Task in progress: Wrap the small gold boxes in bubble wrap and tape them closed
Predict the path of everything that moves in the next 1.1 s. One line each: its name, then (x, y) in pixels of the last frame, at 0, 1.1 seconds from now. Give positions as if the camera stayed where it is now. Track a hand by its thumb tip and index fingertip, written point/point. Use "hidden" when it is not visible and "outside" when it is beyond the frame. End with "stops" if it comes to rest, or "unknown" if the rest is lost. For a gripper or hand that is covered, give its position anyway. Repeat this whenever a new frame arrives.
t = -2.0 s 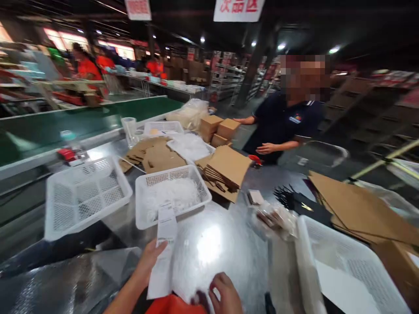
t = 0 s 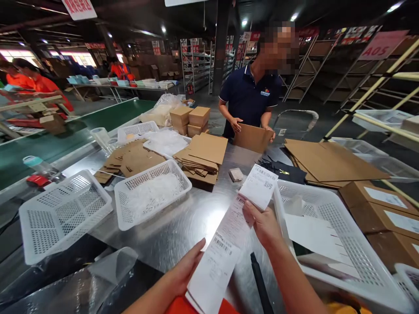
long white paper label strip: (230, 238) (239, 238)
left hand: (207, 238)/(223, 257) (223, 265)/(232, 259)

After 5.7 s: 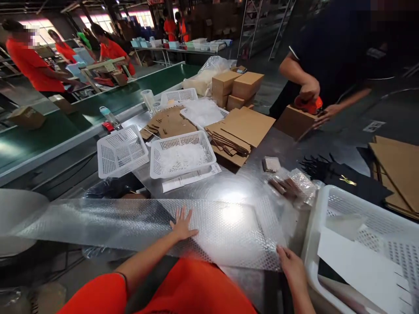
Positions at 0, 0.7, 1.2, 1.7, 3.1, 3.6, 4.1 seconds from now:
long bubble wrap sheet: (164, 227) (168, 223) (173, 218) (168, 222) hidden (164, 228) hidden
white flap box with green contents: (354, 270) (354, 270) (347, 269) (356, 277) (356, 269) (390, 251) outside
left hand: (196, 232)/(191, 210) (190, 222)/(186, 204) stops
right hand: (277, 241)/(277, 252) (342, 296)/(359, 288) (332, 272)/(362, 262) (345, 281)/(367, 274) (364, 274)/(379, 279) unknown

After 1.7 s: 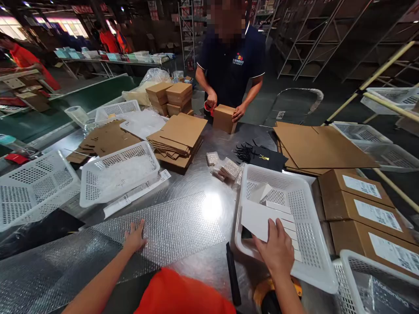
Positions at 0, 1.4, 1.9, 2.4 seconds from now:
long bubble wrap sheet: (115, 249) hidden (108, 257) hidden
white flap box with green contents: (261, 226) (258, 220) (273, 198) (287, 179)
right hand: (256, 232)/(268, 220) (261, 221)/(274, 220) unknown

